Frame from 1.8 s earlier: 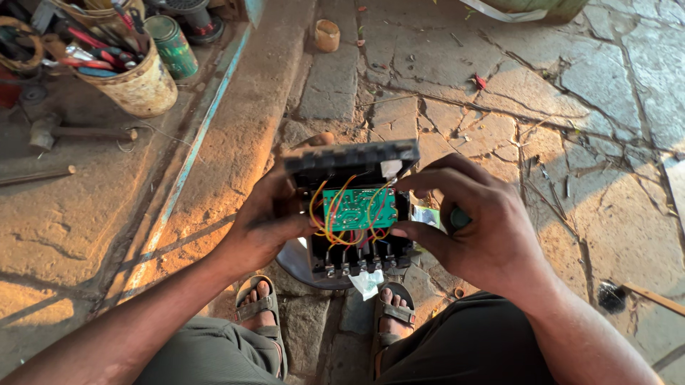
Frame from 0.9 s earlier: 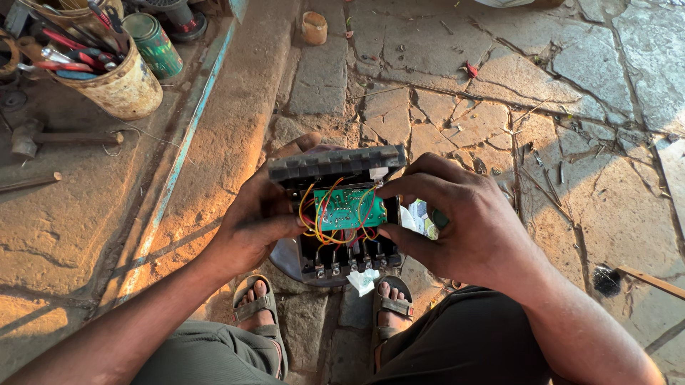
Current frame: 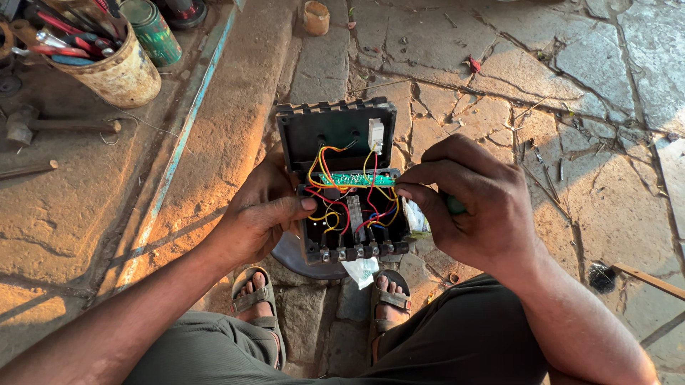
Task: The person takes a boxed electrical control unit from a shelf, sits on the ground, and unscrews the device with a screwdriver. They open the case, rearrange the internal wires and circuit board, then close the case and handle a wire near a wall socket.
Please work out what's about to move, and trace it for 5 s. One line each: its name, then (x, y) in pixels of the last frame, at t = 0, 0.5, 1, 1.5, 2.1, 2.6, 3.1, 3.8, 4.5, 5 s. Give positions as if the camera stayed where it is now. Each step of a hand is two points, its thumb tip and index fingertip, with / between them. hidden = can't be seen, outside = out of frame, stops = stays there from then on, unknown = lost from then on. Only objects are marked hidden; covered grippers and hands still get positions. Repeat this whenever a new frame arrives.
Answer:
black control unit case with wiring: (354, 218) (355, 219) (357, 218) (357, 217) (360, 212) (351, 213) (352, 209) (346, 199) stops
black control unit lid: (336, 134) (338, 135) (341, 136) (342, 134) (340, 128) (339, 125) (331, 123) (323, 115) (318, 114) (317, 113)
green circuit board: (356, 180) (356, 178) (358, 181) (358, 176) (357, 168) (365, 164) (364, 159) (359, 149) stops
green-handled screwdriver: (455, 203) (454, 199) (454, 202) (453, 189) (459, 195) (411, 222) hidden hidden hidden hidden
left hand: (306, 206)/(313, 162) (311, 204)/(315, 163) (311, 201)/(315, 164) (314, 199)/(321, 159) (319, 196)/(324, 156) (331, 196)/(323, 143) (341, 191)/(335, 150) (335, 182)/(320, 160) (323, 181)/(320, 159) (323, 180)/(328, 167)
right hand: (409, 185)/(409, 179) (411, 183)/(409, 178) (415, 191)/(409, 184) (411, 177)/(412, 172) (414, 172)/(420, 159) (363, 203)/(366, 182) (358, 203)/(358, 184) (347, 183)/(350, 172) (363, 181)/(365, 170) (365, 177)/(368, 175)

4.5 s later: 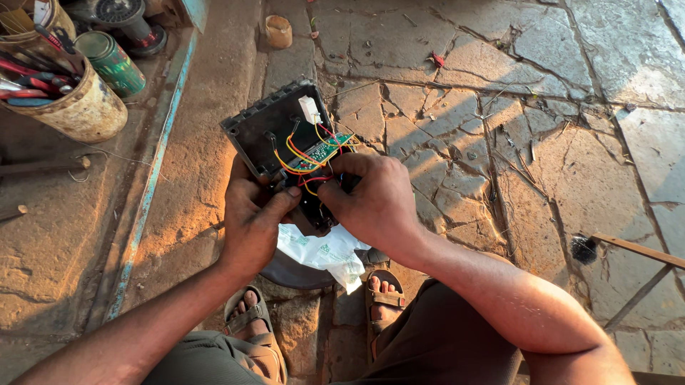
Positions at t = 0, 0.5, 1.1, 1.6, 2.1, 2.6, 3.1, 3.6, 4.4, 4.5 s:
black control unit case with wiring: (315, 203) (314, 202) (316, 203) (330, 211) (334, 212) (331, 222) (330, 228) (330, 227) stops
black control unit lid: (278, 128) (278, 127) (278, 127) (293, 129) (300, 136) (303, 141) (301, 142) (304, 137) (301, 133) (299, 132)
green circuit board: (320, 154) (320, 157) (315, 157) (322, 171) (325, 177) (324, 186) (324, 194) (325, 192) stops
green-handled screwdriver: hidden hidden hidden (417, 169) (421, 185) (420, 194) (418, 201) (417, 192) (435, 168) (420, 167)
left hand: (292, 191)/(287, 171) (292, 190)/(297, 177) (291, 192)/(299, 179) (282, 207)/(290, 168) (287, 201)/(291, 160) (287, 217)/(290, 155) (286, 220)/(283, 147) (289, 223)/(280, 140) (284, 221)/(269, 133) (283, 221)/(268, 132)
right hand: (327, 187)/(330, 176) (328, 182)/(332, 180) (319, 198)/(319, 190) (366, 164)/(365, 154) (376, 165)/(370, 159) (368, 179)/(367, 175) (370, 191)/(367, 184) (371, 190)/(368, 180) (380, 177)/(382, 164) (373, 177)/(376, 166)

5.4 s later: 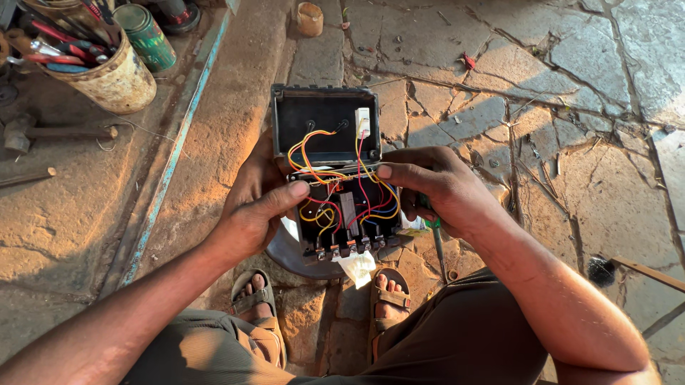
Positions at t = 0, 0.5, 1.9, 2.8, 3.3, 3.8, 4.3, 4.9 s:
black control unit case with wiring: (347, 214) (350, 213) (338, 210) (332, 227) (330, 225) (324, 216) stops
black control unit lid: (325, 126) (327, 124) (332, 125) (335, 137) (354, 138) (352, 150) (339, 151) (319, 176)
green circuit board: (340, 176) (342, 173) (337, 172) (336, 192) (338, 194) (337, 188) (329, 181) (320, 196)
green-handled screwdriver: (435, 227) (434, 228) (447, 245) (418, 185) (442, 176) (458, 176) (445, 179) hidden
left hand: (305, 188)/(302, 122) (305, 186)/(305, 127) (305, 176)/(309, 131) (300, 196)/(307, 137) (311, 196)/(309, 134) (304, 202)/(308, 153) (300, 193)/(306, 150) (303, 193)/(303, 181)
right hand: (384, 169)/(374, 179) (381, 179)/(372, 173) (367, 178)/(374, 170) (392, 140)/(370, 136) (413, 149)/(409, 124) (407, 161)/(414, 133) (386, 168)/(397, 135) (349, 173)/(349, 163)

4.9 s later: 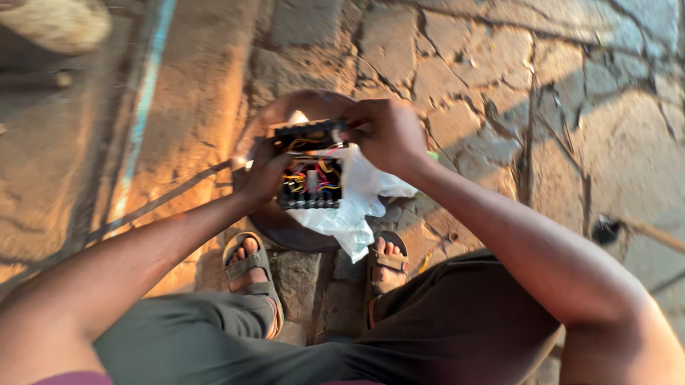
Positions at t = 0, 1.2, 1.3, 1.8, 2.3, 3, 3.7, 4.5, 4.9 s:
black control unit case with wiring: (311, 182) (307, 178) (306, 179) (289, 183) stops
black control unit lid: (309, 136) (318, 143) (318, 143) (308, 133) (310, 143) (317, 160) (314, 157) (328, 162) (334, 157)
green-handled screwdriver: hidden hidden hidden (366, 126) hidden hidden (345, 153) (372, 171) (375, 170)
left hand: (291, 155)/(291, 139) (292, 157)/(282, 143) (293, 157)/(283, 144) (276, 131)/(286, 137) (292, 142)/(298, 126) (298, 174)/(289, 141) (306, 164)/(304, 152) (321, 175)/(315, 155) (320, 159)/(314, 148)
right hand: (344, 135)/(344, 122) (348, 145)/(349, 136) (349, 146)/(349, 136) (343, 132)/(344, 121) (332, 155)/(334, 127) (319, 191)/(321, 142) (323, 174)/(313, 142) (322, 160)/(337, 161) (332, 147)/(337, 158)

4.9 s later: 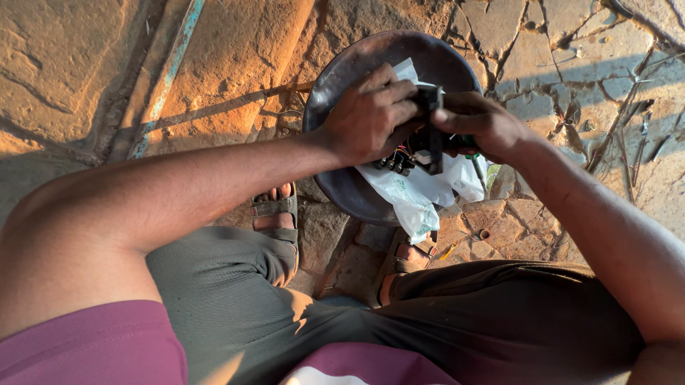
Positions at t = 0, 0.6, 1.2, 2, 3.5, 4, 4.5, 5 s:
black control unit lid: (430, 126) (435, 124) (431, 130) (426, 129) (401, 129) (408, 109) (413, 88) (411, 93)
green-handled screwdriver: (473, 156) (471, 157) (469, 159) (465, 160) (460, 161) (465, 115) (458, 113) (451, 111)
left hand: (416, 125)/(412, 108) (410, 123)/(409, 110) (418, 126)/(413, 122) (396, 126)/(402, 129) (377, 135)/(390, 128) (390, 119)/(398, 113) (394, 94)/(382, 91) (392, 92)/(395, 87)
right hand: (435, 114)/(427, 127) (453, 101)/(436, 117) (439, 115)/(425, 129) (432, 111)/(419, 127) (414, 127)/(414, 126) (419, 136)/(421, 86) (446, 104)/(438, 89) (429, 117)/(422, 85)

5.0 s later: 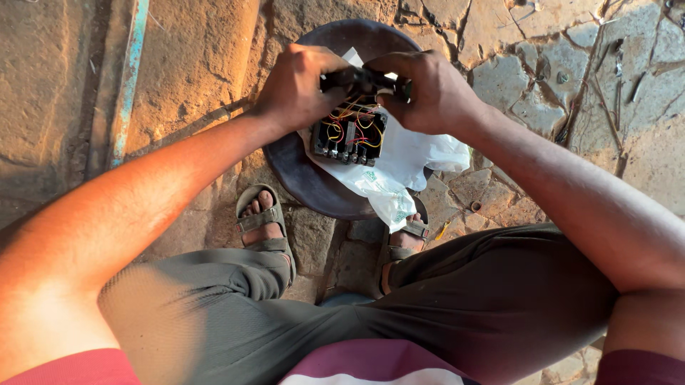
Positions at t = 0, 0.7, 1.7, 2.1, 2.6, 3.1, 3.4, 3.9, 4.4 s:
black control unit lid: (362, 81) (357, 84) (356, 82) (364, 78) (347, 71) (342, 71) (343, 71) (348, 71) (350, 80)
green-handled screwdriver: (405, 91) (459, 89) (462, 82) (496, 103) (532, 125) (528, 122) stops
left hand: (343, 84)/(345, 78) (350, 99)/(349, 81) (356, 92)/(350, 74) (336, 82)/(341, 60) (326, 79)/(317, 80) (324, 77)/(314, 78) (327, 78)/(315, 79) (327, 79)/(323, 70) (323, 84)/(325, 69)
right hand: (384, 102)/(370, 70) (366, 104)/(378, 87) (365, 97)/(374, 81) (395, 102)/(402, 77) (409, 128)/(414, 110) (411, 129)/(415, 112) (411, 128)/(415, 115) (410, 126)/(415, 114) (409, 123)/(413, 111)

